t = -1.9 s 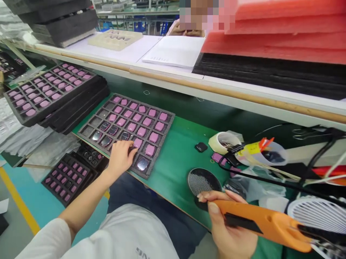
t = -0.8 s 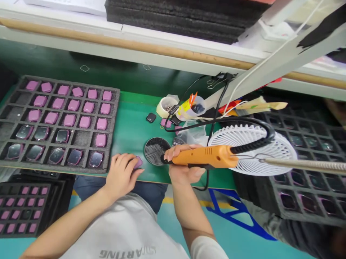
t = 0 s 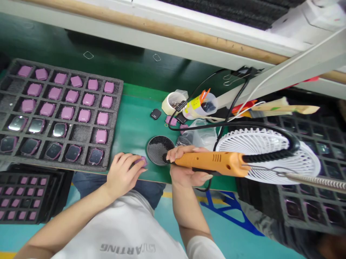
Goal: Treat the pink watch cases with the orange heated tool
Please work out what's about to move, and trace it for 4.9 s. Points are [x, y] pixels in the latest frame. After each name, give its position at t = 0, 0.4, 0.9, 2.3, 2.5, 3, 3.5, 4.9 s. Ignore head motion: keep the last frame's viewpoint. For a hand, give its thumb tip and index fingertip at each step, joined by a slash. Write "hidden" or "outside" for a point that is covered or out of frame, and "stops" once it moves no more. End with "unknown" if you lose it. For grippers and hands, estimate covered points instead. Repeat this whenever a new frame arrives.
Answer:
orange electric hand tool: [208, 163] [204, 172] [190, 168] [207, 157] [210, 159] [209, 159] [208, 160] [183, 170]
left hand: [143, 167]/[146, 163] [145, 170]/[149, 167] [145, 170]/[148, 167] [142, 171]/[149, 166] [147, 174]/[147, 166] [146, 173]/[148, 167] [146, 173]/[149, 167] [149, 173]/[150, 168]
right hand: [209, 176]/[193, 151] [208, 191]/[187, 158] [199, 188]/[177, 156] [206, 166]/[208, 143] [216, 172]/[205, 146] [213, 170]/[202, 146] [211, 172]/[201, 148] [192, 192]/[174, 157]

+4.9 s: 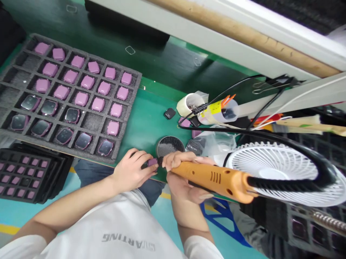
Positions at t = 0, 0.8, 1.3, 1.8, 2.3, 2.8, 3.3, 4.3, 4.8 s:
orange electric hand tool: [207, 176] [229, 166] [218, 157] [232, 171] [213, 172] [204, 176] [198, 176] [216, 156] [237, 175]
right hand: [215, 200]/[196, 161] [242, 185]/[220, 153] [229, 174]/[207, 146] [240, 189]/[214, 154] [226, 196]/[198, 158] [212, 199]/[191, 160] [206, 199]/[188, 160] [225, 170]/[204, 145] [246, 194]/[216, 156]

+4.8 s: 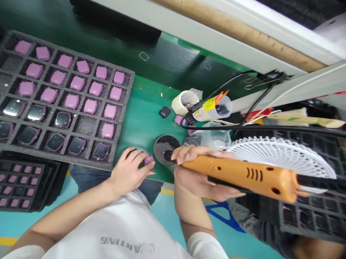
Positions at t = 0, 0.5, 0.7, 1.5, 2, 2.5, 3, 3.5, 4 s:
orange electric hand tool: [234, 173] [211, 177] [209, 176] [198, 176] [220, 162] [225, 164] [221, 156] [214, 153] [215, 156]
pink watch case: [147, 160] [147, 161] [147, 161] [147, 161] [118, 148] [88, 126] [86, 125] stops
pink watch case: [108, 130] [108, 130] [108, 130] [108, 130] [108, 130] [108, 130] [110, 131] [143, 157] [144, 158]
left hand: [152, 170]/[154, 164] [152, 170]/[154, 164] [152, 170]/[154, 164] [152, 169]/[153, 163] [117, 152]/[123, 142] [88, 126]/[91, 118] [112, 132]/[108, 118] [143, 158]/[147, 151] [145, 163]/[146, 156]
right hand: [243, 193]/[212, 156] [225, 199]/[196, 162] [220, 196]/[192, 160] [207, 198]/[183, 159] [231, 176]/[209, 147] [231, 183]/[207, 149] [219, 162]/[243, 143] [215, 159]/[225, 140] [215, 164]/[223, 142]

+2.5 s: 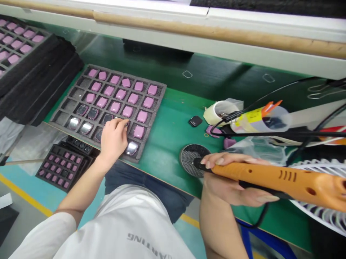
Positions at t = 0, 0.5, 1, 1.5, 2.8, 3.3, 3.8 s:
orange electric hand tool: [273, 179] [265, 167] [256, 165] [257, 169] [242, 176] hidden hidden
pink watch case: [139, 132] [141, 132] [169, 161] [170, 163] stops
left hand: [124, 127]/[127, 120] [141, 134]/[140, 122] [169, 164]/[174, 157] [170, 170]/[172, 163] [172, 173]/[179, 171] stops
right hand: [281, 202]/[247, 161] [261, 173]/[299, 156] [257, 170]/[273, 153] [257, 176]/[270, 155] [253, 198]/[244, 158] unknown

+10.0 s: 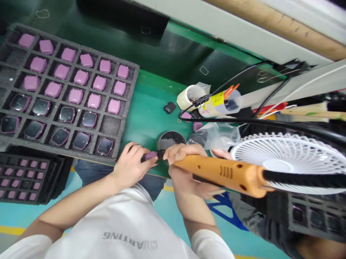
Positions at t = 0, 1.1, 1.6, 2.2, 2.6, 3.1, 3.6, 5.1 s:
orange electric hand tool: hidden [224, 148] [238, 172] [218, 169] [213, 171] [247, 176] [236, 167] [230, 152]
pink watch case: [150, 155] [151, 155] [151, 155] [151, 155] [151, 155] [142, 153] [113, 126] [111, 124]
pink watch case: [114, 106] [114, 106] [114, 106] [114, 106] [114, 106] [114, 106] [114, 106] [151, 153]
left hand: [153, 162]/[157, 158] [153, 164]/[156, 159] [156, 164]/[158, 158] [156, 164]/[157, 159] [156, 164]/[157, 159] [144, 158]/[149, 153] [110, 127]/[116, 116] [150, 160]/[156, 154]

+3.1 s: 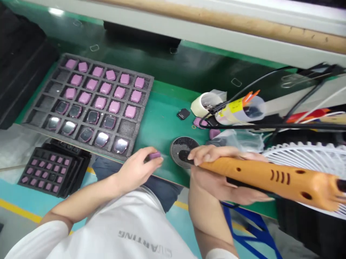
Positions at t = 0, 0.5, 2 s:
orange electric hand tool: [262, 178] [251, 170] [247, 157]
pink watch case: [154, 156] [129, 129] [127, 127]
pink watch case: [130, 112] [130, 112] [164, 157]
left hand: [156, 161]/[161, 156] [127, 130]/[132, 120] [163, 164]/[169, 158]
right hand: [271, 198]/[245, 156] [257, 190]/[237, 152] [250, 165]/[253, 144]

